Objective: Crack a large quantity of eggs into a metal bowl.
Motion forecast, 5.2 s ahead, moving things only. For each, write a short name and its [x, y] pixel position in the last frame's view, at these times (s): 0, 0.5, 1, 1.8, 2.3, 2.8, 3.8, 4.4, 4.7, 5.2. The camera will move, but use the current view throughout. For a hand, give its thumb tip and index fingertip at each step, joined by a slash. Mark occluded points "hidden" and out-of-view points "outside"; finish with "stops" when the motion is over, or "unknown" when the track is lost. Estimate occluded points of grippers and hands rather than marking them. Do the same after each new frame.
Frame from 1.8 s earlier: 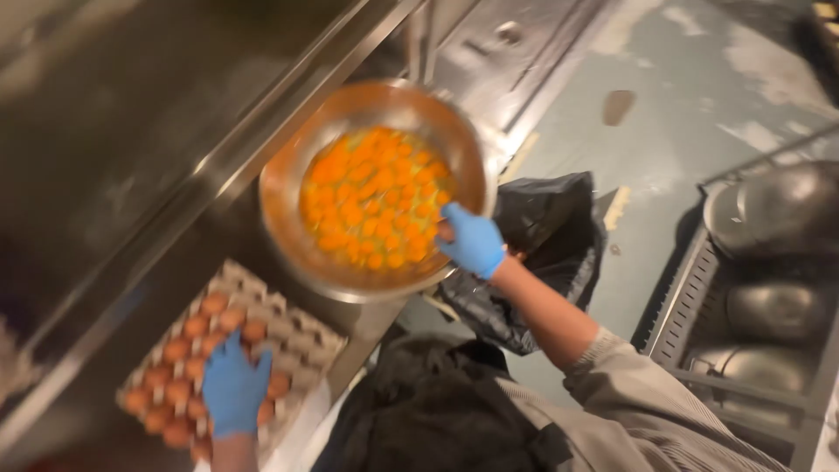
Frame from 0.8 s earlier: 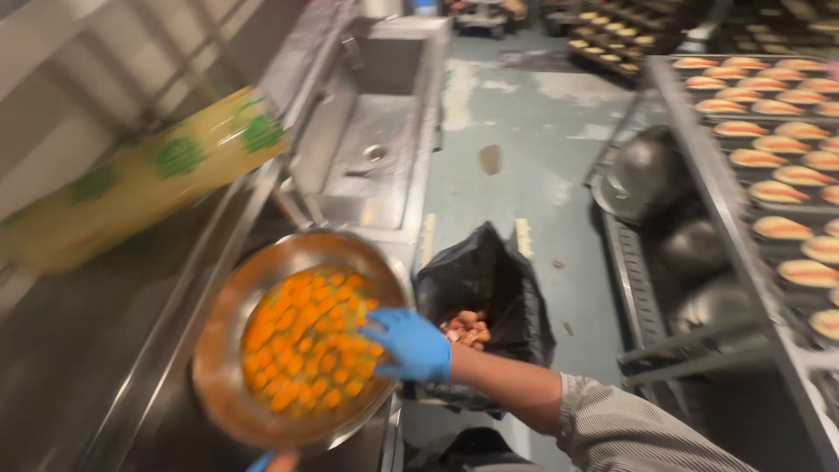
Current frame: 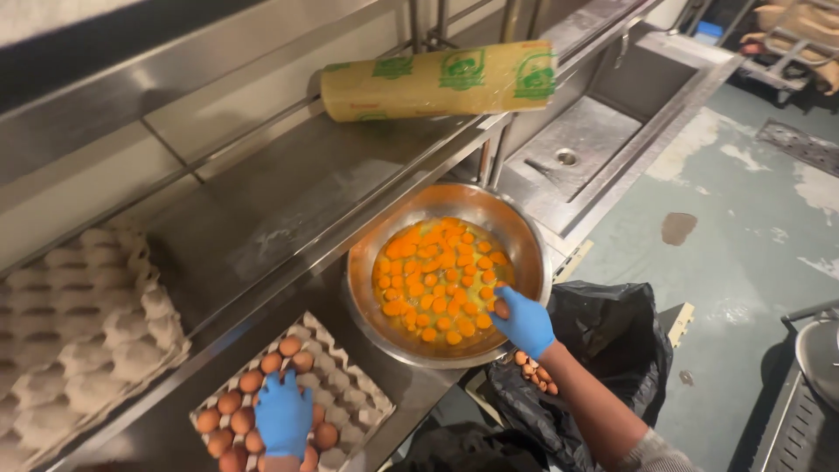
brown egg: [501, 309] [495, 266] [548, 316] hidden hidden hidden hidden hidden hidden hidden
brown egg: [310, 397] [321, 376] [332, 357] [494, 283] [488, 258] [503, 252] hidden hidden hidden hidden
brown egg: [316, 413] [316, 413] [316, 413] [316, 413] [316, 413] [307, 397] [493, 297] [490, 260] [558, 268] hidden
brown egg: [325, 434] [325, 434] [325, 434] [325, 434] [325, 434] [325, 434] [325, 434] [328, 416] [306, 409] [448, 317]
left hand: [306, 388]/[289, 373] [314, 389]/[301, 391] [334, 368]/[328, 347] [323, 409]/[297, 400] [323, 403]/[301, 408] [315, 397]/[299, 407] [364, 374]/[353, 361] [335, 429]/[318, 416] [324, 418]/[302, 401] [429, 348]/[410, 324]
right hand: [490, 313]/[496, 290] [480, 274]/[493, 246] [530, 296]/[545, 256] [491, 284]/[495, 266] [483, 260]/[488, 240] [504, 250]/[503, 224] [485, 295]/[487, 275] [481, 266]/[494, 249] [546, 269]/[562, 242] [450, 320]/[444, 298]

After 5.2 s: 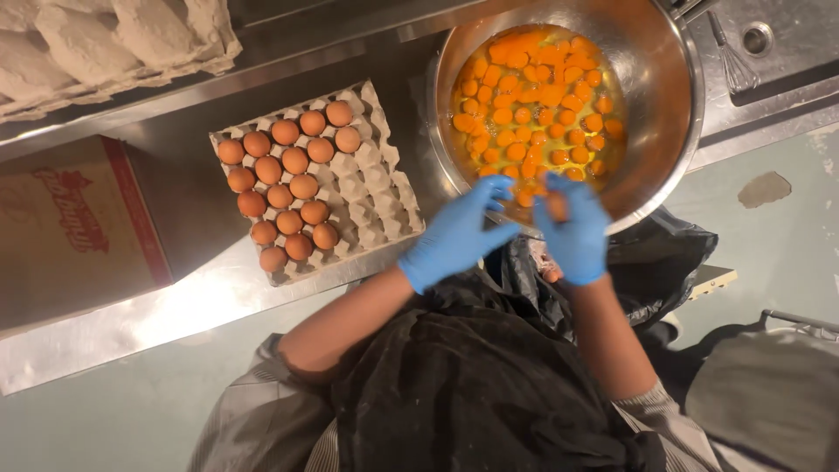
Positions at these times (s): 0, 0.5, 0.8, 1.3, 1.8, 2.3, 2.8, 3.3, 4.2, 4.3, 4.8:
brown egg: [556, 206] [635, 180] [641, 165] [633, 267] hidden hidden hidden hidden hidden hidden hidden
brown egg: [347, 139] [347, 139] [360, 130] [450, 148] [595, 201] [612, 184] [680, 229] hidden hidden hidden hidden
brown egg: [338, 113] [338, 113] [338, 113] [338, 113] [338, 113] [353, 115] [368, 117] [586, 219] [693, 203] [685, 222] hidden
brown egg: [320, 149] [320, 149] [320, 149] [320, 149] [320, 149] [320, 149] [320, 149] [320, 149] [324, 142] [369, 154] [598, 205]
left hand: [513, 224]/[503, 186] [365, 147]/[351, 116] [355, 141]/[350, 123] [442, 170]/[425, 137] [489, 228]/[488, 171] [364, 134]/[348, 95] [379, 134]/[369, 108] [497, 212]/[483, 181] [336, 158]/[316, 135] [382, 172]/[364, 143] [478, 173]/[460, 148]
right hand: [540, 206]/[553, 180] [613, 180]/[633, 168] [618, 162]/[646, 158] [627, 229]/[669, 195] [568, 206]/[584, 183] [587, 184]/[611, 175] [656, 221]/[701, 205] [561, 217]/[586, 196] [665, 190]/[700, 180] [663, 207]/[711, 193] [575, 202]/[601, 188]

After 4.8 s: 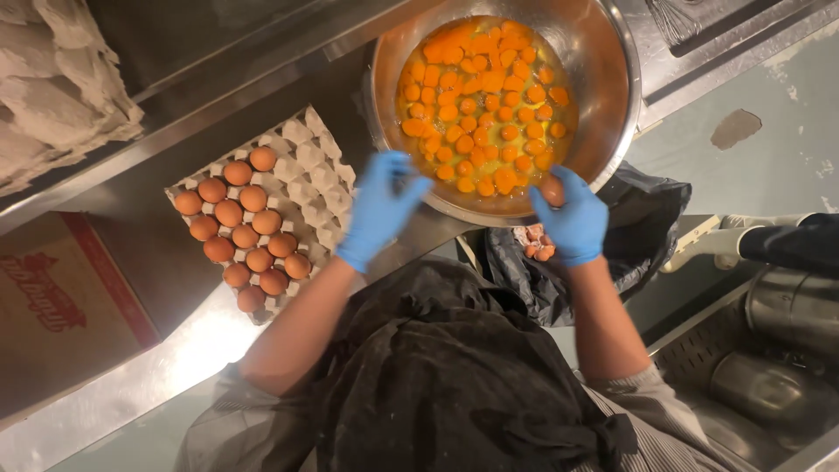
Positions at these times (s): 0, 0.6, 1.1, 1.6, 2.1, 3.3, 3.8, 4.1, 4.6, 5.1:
brown egg: [552, 191] [552, 160] hidden hidden hidden hidden hidden hidden hidden hidden
brown egg: [262, 159] [261, 157] [348, 176] [524, 208] [512, 182] hidden hidden hidden hidden hidden
brown egg: [296, 266] [296, 266] [296, 266] [296, 266] [288, 266] [552, 192] [549, 158] [625, 191] hidden hidden
brown egg: [282, 244] [282, 244] [282, 244] [282, 244] [282, 244] [282, 244] [275, 245] [270, 230] [506, 211] [554, 177]
left hand: [426, 184]/[405, 163] [265, 173]/[248, 150] [358, 193]/[338, 176] [365, 248]/[340, 217] [296, 269]/[275, 250] [335, 229]/[320, 206] [281, 254]/[262, 236] [286, 240]/[264, 219] [456, 234]/[442, 188] [269, 239]/[254, 223]
right hand: [530, 193]/[551, 174] [533, 161]/[561, 149] [555, 209]/[596, 158] [516, 208]/[526, 186] [506, 175]/[519, 158] [537, 192]/[548, 180] [529, 159]/[555, 150] [606, 184]/[645, 161] [486, 222]/[490, 191] [532, 180]/[552, 162]

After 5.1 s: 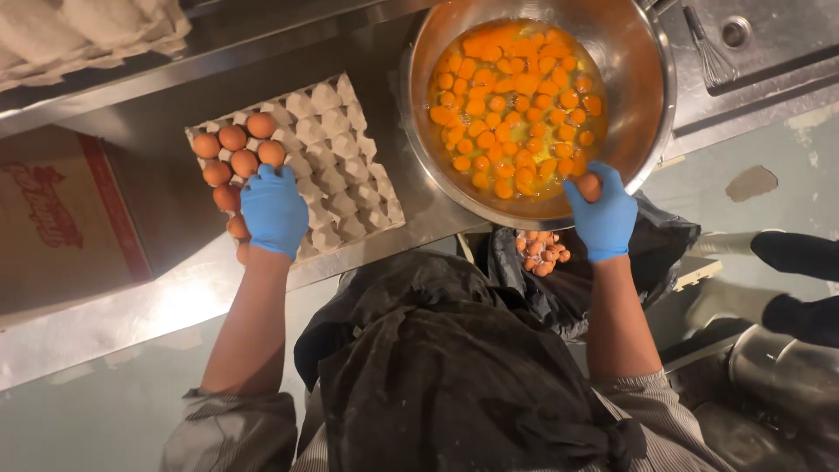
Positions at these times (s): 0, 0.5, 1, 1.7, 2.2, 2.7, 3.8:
brown egg: [589, 186] [681, 196] hidden hidden hidden hidden hidden
brown egg: [282, 177] [279, 177] [522, 214] [578, 173] [623, 236] hidden hidden
brown egg: [271, 153] [271, 153] [271, 153] [279, 154] [354, 162] [581, 200] [654, 221]
brown egg: [261, 125] [261, 125] [261, 125] [261, 125] [261, 125] [261, 125] [301, 161]
left hand: [293, 195]/[282, 176] [291, 188]/[275, 162] [498, 227]/[494, 176] [272, 166]/[266, 146] [359, 179]/[348, 152] [430, 184]/[420, 156] [316, 175]/[290, 151]
right hand: [567, 185]/[590, 170] [652, 192]/[677, 186] [505, 211]/[513, 202] [557, 171]/[582, 163] [620, 216]/[662, 196] [560, 198]/[585, 179] [639, 204]/[681, 190]

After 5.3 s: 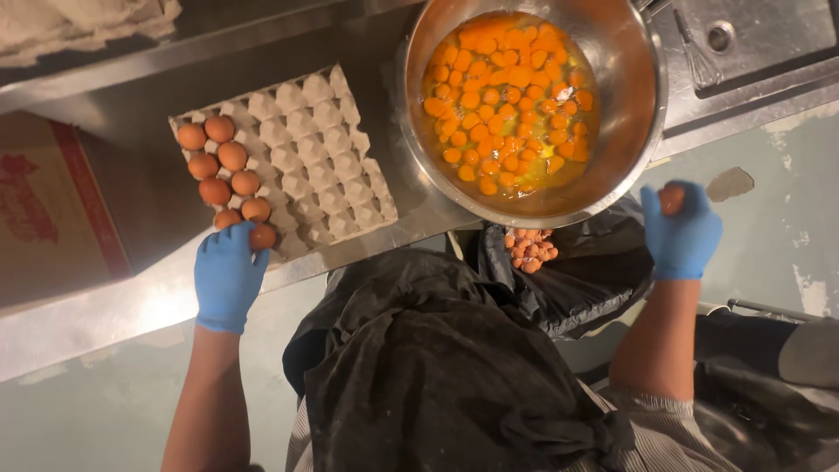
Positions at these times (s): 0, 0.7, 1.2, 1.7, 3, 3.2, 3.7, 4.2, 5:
brown egg: [261, 236] [545, 208] [577, 184] [625, 236] hidden hidden hidden hidden hidden
brown egg: [239, 250] [239, 250] [236, 249] [282, 209] [659, 187] [593, 247] hidden hidden hidden
brown egg: [256, 210] [256, 210] [256, 210] hidden [257, 203] [314, 188] [550, 202] [586, 185] hidden
brown egg: [228, 219] [228, 219] [228, 219] [228, 219] [228, 219] [228, 219] [228, 219] [236, 223] [486, 232]
left hand: [268, 247]/[251, 225] [401, 234]/[384, 197] [257, 245]/[226, 263] [306, 226]/[281, 200] [261, 211]/[240, 200] [326, 204]/[302, 178] [459, 211]/[436, 175] [246, 216]/[217, 234] [488, 242]/[484, 210]
right hand: [640, 196]/[670, 184] [521, 205]/[533, 189] [556, 182]/[581, 167] [621, 210]/[657, 193] [628, 178]/[650, 170] [595, 229]/[627, 193] [528, 200]/[543, 183] [565, 182]/[590, 175] [489, 236]/[495, 200]

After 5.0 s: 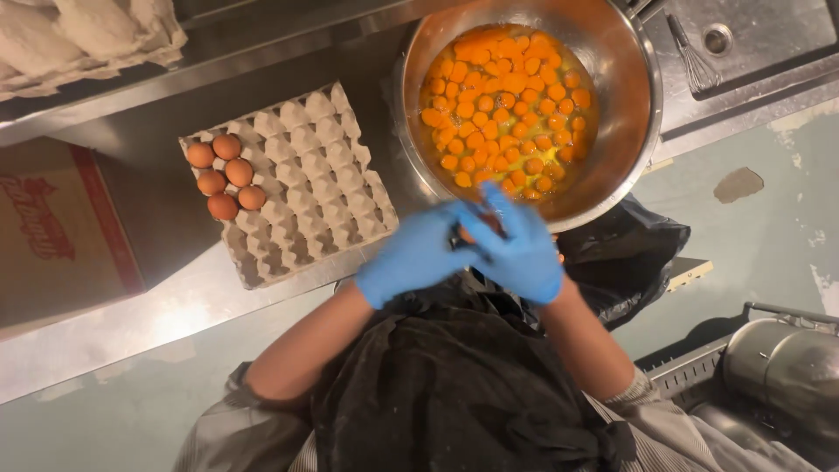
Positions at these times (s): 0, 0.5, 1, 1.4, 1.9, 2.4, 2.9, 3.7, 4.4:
brown egg: [469, 232] [568, 204] [602, 170] hidden hidden hidden hidden hidden hidden
brown egg: [252, 197] [252, 197] [244, 196] [398, 189] [574, 208] [566, 170] [598, 233] hidden hidden
brown egg: [222, 206] [222, 206] [222, 206] [222, 206] [222, 206] [211, 197] [268, 191] [559, 201] [592, 166]
left hand: [473, 242]/[469, 211] [273, 210]/[247, 195] [248, 202]/[236, 191] [402, 207]/[387, 179] [330, 204]/[308, 176] [230, 215]/[222, 189] [291, 199]/[258, 179] [292, 215]/[271, 196] [233, 177]/[223, 166]
right hand: [476, 237]/[479, 201] [554, 205]/[570, 193] [585, 171]/[606, 162] [543, 209]/[579, 165] [560, 204]/[576, 193] [548, 169]/[573, 159] [592, 215]/[633, 186] [538, 203]/[556, 184] [567, 165]/[593, 151]

